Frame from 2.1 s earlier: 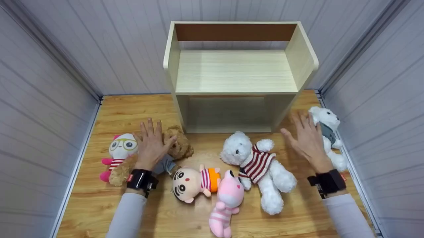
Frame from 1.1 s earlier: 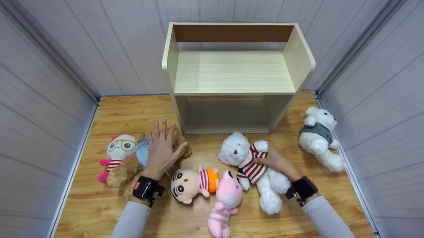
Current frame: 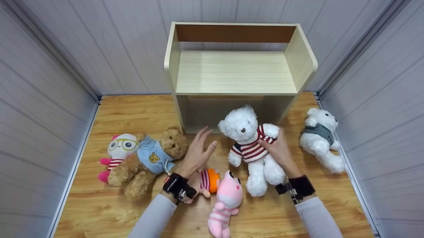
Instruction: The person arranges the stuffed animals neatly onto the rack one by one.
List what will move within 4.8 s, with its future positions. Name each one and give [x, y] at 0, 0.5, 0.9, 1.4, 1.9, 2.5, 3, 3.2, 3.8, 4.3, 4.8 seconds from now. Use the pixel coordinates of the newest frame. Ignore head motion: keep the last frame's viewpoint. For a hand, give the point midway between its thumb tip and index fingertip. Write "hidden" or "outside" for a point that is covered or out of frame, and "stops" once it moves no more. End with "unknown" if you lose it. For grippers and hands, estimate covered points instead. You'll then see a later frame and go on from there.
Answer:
white teddy bear in red striped sweater: [252, 147] [246, 141] [242, 139] [239, 138] [239, 137] [238, 137] [240, 136] [240, 135] [249, 126] [252, 119] [250, 113]
left hand: [212, 134] [219, 133] [222, 135] [224, 134] [233, 141] [229, 140] [231, 143] [231, 141] [224, 136] [217, 137] [215, 139]
right hand: [264, 133] [259, 128] [255, 126] [251, 126] [248, 129] [246, 140] [242, 138] [242, 138] [252, 127] [256, 118] [256, 109]

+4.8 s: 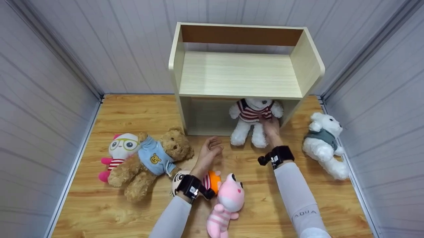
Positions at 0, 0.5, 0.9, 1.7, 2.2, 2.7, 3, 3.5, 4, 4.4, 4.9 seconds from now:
left hand: [217, 141] [217, 142] [216, 142] [213, 143] [213, 143] [211, 142] [209, 141] [208, 140] stops
right hand: [260, 112] [261, 113] [261, 113] [261, 112] [261, 114] [265, 121] [274, 127] [326, 122] [337, 122] [327, 133] [309, 135]

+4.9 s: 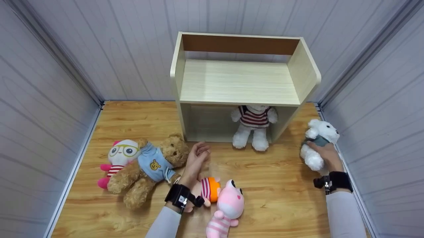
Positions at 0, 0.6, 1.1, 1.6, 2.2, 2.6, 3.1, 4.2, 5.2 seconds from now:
white teddy bear in gray-green shirt: [319, 144] [319, 146] [321, 148] [321, 146] [321, 143] [317, 140] [307, 142] [272, 145] [255, 146]
left hand: [205, 146] [206, 146] [206, 146] [206, 145] [208, 144] [208, 144] [213, 144] [240, 142] [245, 149]
right hand: [307, 142] [319, 144] [323, 145] [323, 144] [322, 144] [320, 142] [307, 142] [271, 143] [254, 149]

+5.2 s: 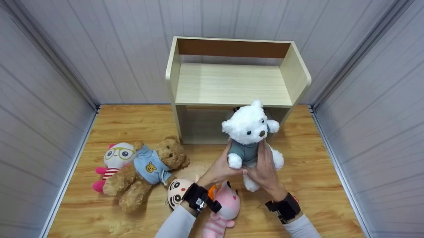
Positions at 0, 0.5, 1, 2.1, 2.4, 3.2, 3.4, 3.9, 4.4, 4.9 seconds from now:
white teddy bear in gray-green shirt: [249, 146] [239, 145] [236, 144] [231, 144] [227, 143] [218, 136] [221, 132] [225, 124] [220, 123] [227, 123]
left hand: [240, 149] [227, 142] [221, 141] [226, 152] [219, 151] [211, 143] [209, 139] [210, 135] [207, 135] [216, 140]
right hand: [249, 149] [242, 154] [252, 146] [243, 146] [236, 148] [228, 140] [228, 137] [232, 124] [228, 121] [236, 119]

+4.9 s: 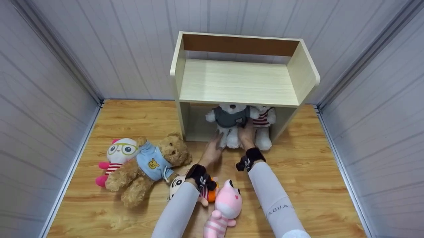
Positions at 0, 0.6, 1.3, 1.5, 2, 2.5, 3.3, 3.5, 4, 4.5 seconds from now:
left hand: [220, 138] [218, 140] [218, 139] [219, 139] [216, 139] [207, 139] [172, 136] [168, 140] [162, 151] [161, 149]
right hand: [240, 118] [239, 119] [232, 138] [235, 138] [234, 137] [243, 138] [251, 141] stops

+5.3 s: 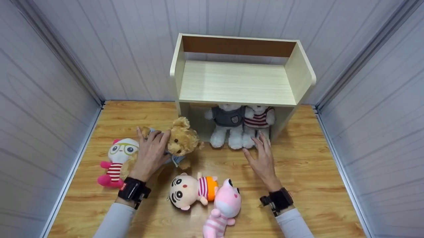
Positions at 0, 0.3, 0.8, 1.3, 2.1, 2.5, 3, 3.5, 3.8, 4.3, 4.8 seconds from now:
brown teddy bear in blue hoodie: [163, 151] [173, 148] [188, 145] [198, 140] [210, 134] [208, 134] [206, 134] [196, 135] [193, 134] [205, 135] [215, 136]
left hand: [167, 142] [176, 141] [190, 140] [198, 134] [198, 136] [197, 137] [195, 137] [187, 138] [184, 137] [195, 137] [206, 136]
right hand: [246, 143] [236, 142] [222, 139] [220, 137] [235, 128] [232, 125] [234, 123] [229, 126] [219, 133] [222, 137] [229, 142]

